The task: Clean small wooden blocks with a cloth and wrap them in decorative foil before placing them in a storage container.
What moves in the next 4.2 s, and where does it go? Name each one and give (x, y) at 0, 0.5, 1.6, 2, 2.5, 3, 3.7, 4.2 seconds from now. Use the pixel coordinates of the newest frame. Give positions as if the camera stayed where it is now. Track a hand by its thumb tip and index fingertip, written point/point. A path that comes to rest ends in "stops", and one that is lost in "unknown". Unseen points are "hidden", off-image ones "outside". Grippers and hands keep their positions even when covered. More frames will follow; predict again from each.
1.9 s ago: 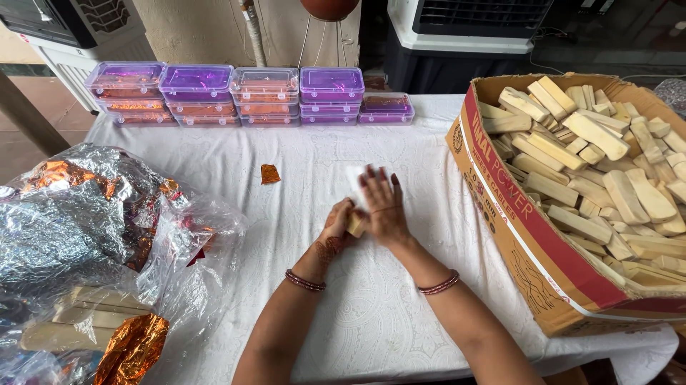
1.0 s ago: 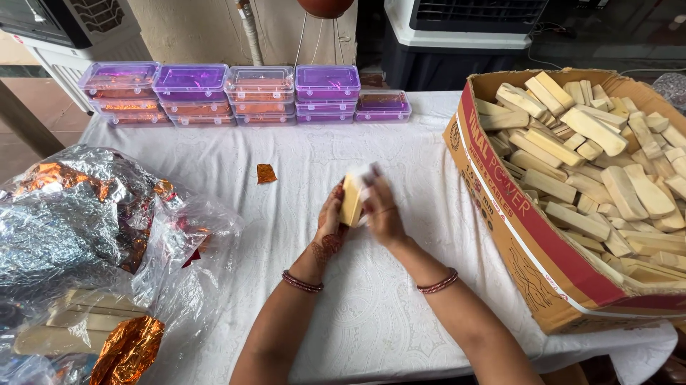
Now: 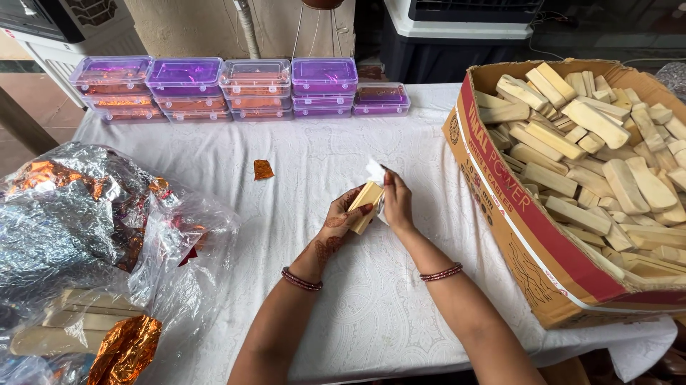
white cloth: (376, 175) (346, 186) (382, 166) (425, 190) stops
small wooden block: (366, 205) hidden (369, 205) (312, 183) (339, 190) (353, 200) (349, 205) (355, 206)
small wooden block: hidden hidden (342, 194) (341, 204) (353, 188) (355, 205) stops
red and silver foil sheet: (190, 252) (190, 252) (190, 252) (190, 252) (190, 252) (190, 252) (190, 252) (264, 241)
left hand: (371, 205)/(371, 189) (352, 200)/(364, 191) (366, 197)/(373, 192) (301, 178)/(302, 172) (340, 188)/(323, 170) (350, 208)/(344, 181) (217, 278)/(186, 247) (285, 251)/(287, 239)
right hand: (387, 178)/(382, 170) (346, 204)/(351, 174) (383, 182)/(386, 157) (329, 229)/(335, 183) (342, 211)/(348, 174) (361, 212)/(359, 191) (353, 220)/(355, 201) (356, 219)/(361, 199)

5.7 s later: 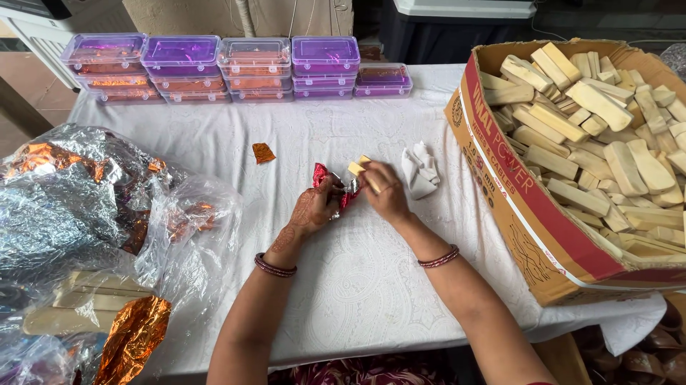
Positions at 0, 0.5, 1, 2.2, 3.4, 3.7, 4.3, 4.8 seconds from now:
small wooden block: (362, 171) (369, 170) (375, 169) (382, 158) (351, 195) (342, 198) (341, 189) (344, 191)
small wooden block: (368, 167) (370, 172) (373, 176) (380, 162) (351, 187) (342, 190) stops
red and silver foil sheet: (334, 186) (348, 181) (342, 181) (350, 190) (337, 175) stops
left hand: (332, 198)/(336, 189) (336, 219)/(326, 178) (348, 208)/(343, 190) (348, 226)/(328, 181) (343, 219)/(309, 173) (340, 227)/(318, 170) (337, 204)/(332, 186) (337, 204)/(336, 188)
right hand: (359, 179)/(361, 171) (369, 175)/(375, 168) (374, 191)/(380, 165) (378, 170)/(392, 158) (356, 205)/(359, 185) (352, 210)/(348, 188) (350, 218)/(353, 190) (355, 197)/(358, 193)

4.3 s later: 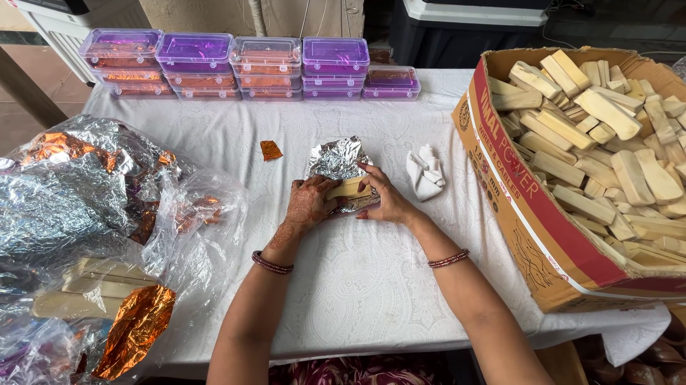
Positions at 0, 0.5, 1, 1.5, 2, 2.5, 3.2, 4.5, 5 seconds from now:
red and silver foil sheet: (341, 169) (346, 170) (347, 174) (347, 177) (347, 177) (347, 180) (346, 184) (351, 190) (349, 194)
left hand: (343, 202)/(338, 184) (342, 202)/(342, 187) (341, 193)/(335, 188) (338, 194)/(334, 189) (337, 192)/(332, 189) (338, 189)/(333, 187) (328, 185)/(328, 175) (338, 194)/(338, 182) (340, 196)/(324, 165)
right hand: (356, 217)/(360, 190) (361, 197)/(364, 193) (359, 196)/(364, 193) (359, 194)/(363, 192) (360, 190)/(363, 190) (358, 189)/(364, 190) (351, 210)/(351, 192) (356, 197)/(362, 189) (356, 198)/(358, 192)

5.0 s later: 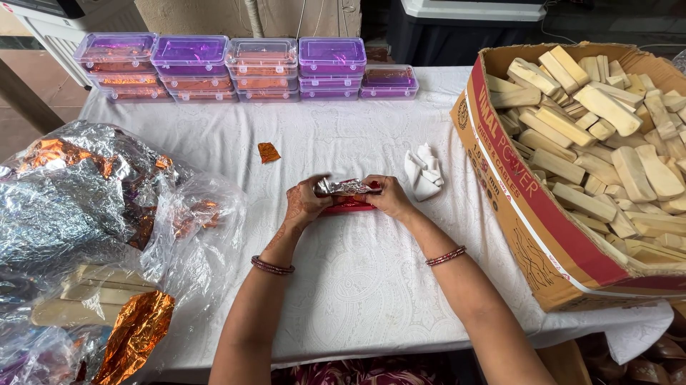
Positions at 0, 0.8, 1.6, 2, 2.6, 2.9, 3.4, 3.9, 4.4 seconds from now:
left hand: (339, 198)/(322, 167) (335, 203)/(337, 194) (339, 204)/(341, 195) (334, 203)/(334, 195) (342, 225)/(339, 187) (336, 206)/(330, 199) (332, 198)/(331, 193) (331, 196)/(329, 190) (339, 197)/(333, 193)
right hand: (355, 199)/(357, 194) (357, 205)/(355, 195) (358, 215)/(354, 199) (363, 211)/(356, 199) (363, 205)/(357, 197) (363, 204)/(361, 197) (362, 199)/(361, 193) stops

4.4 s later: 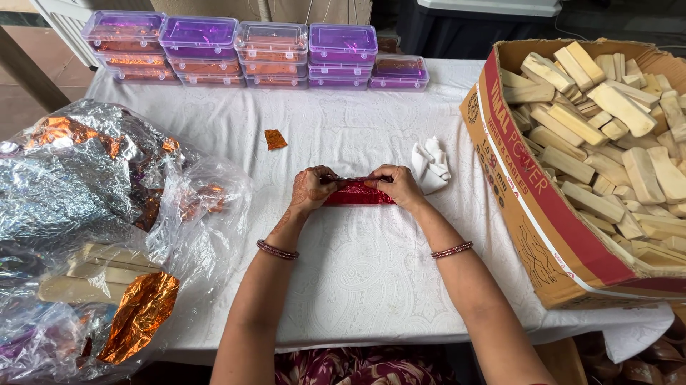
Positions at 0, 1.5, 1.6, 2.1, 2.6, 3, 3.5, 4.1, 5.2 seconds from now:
left hand: (342, 186)/(336, 182) (349, 203)/(351, 185) (353, 209)/(351, 187) (355, 201)/(350, 182) (347, 202)/(346, 179) (347, 196)/(346, 179) (349, 195)/(344, 181) (339, 189)/(341, 179) outside
right hand: (367, 184)/(367, 183) (359, 206)/(357, 182) (361, 204)/(357, 182) (362, 195)/(362, 182) (386, 173)/(388, 165) (372, 175)/(372, 167) (360, 197)/(354, 178) (366, 185)/(354, 174) (369, 189)/(364, 175)

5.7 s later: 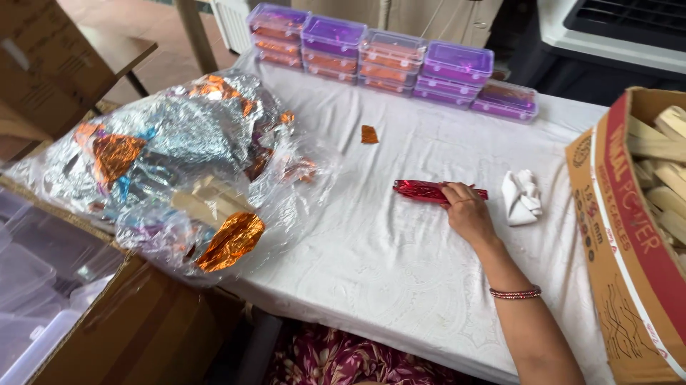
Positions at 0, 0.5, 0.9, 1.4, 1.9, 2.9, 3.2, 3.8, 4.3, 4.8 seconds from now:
red and silver foil sheet: (434, 192) (434, 187) (484, 162) (510, 159) (522, 162) (531, 164) (525, 160) (436, 193) (487, 107) (440, 175)
clear plastic lidded container: hidden outside (412, 193) (434, 188) (420, 150) (454, 182) (456, 197) (442, 176) (447, 191) (444, 191)
right hand: (445, 202)/(445, 188) (442, 198)/(443, 182) (478, 181)/(493, 165) (499, 174)/(515, 164) (507, 175)/(521, 167) (515, 179)/(524, 170) (508, 184)/(519, 170) (454, 208)/(445, 190) (483, 134)/(491, 116) (455, 191)/(454, 171)

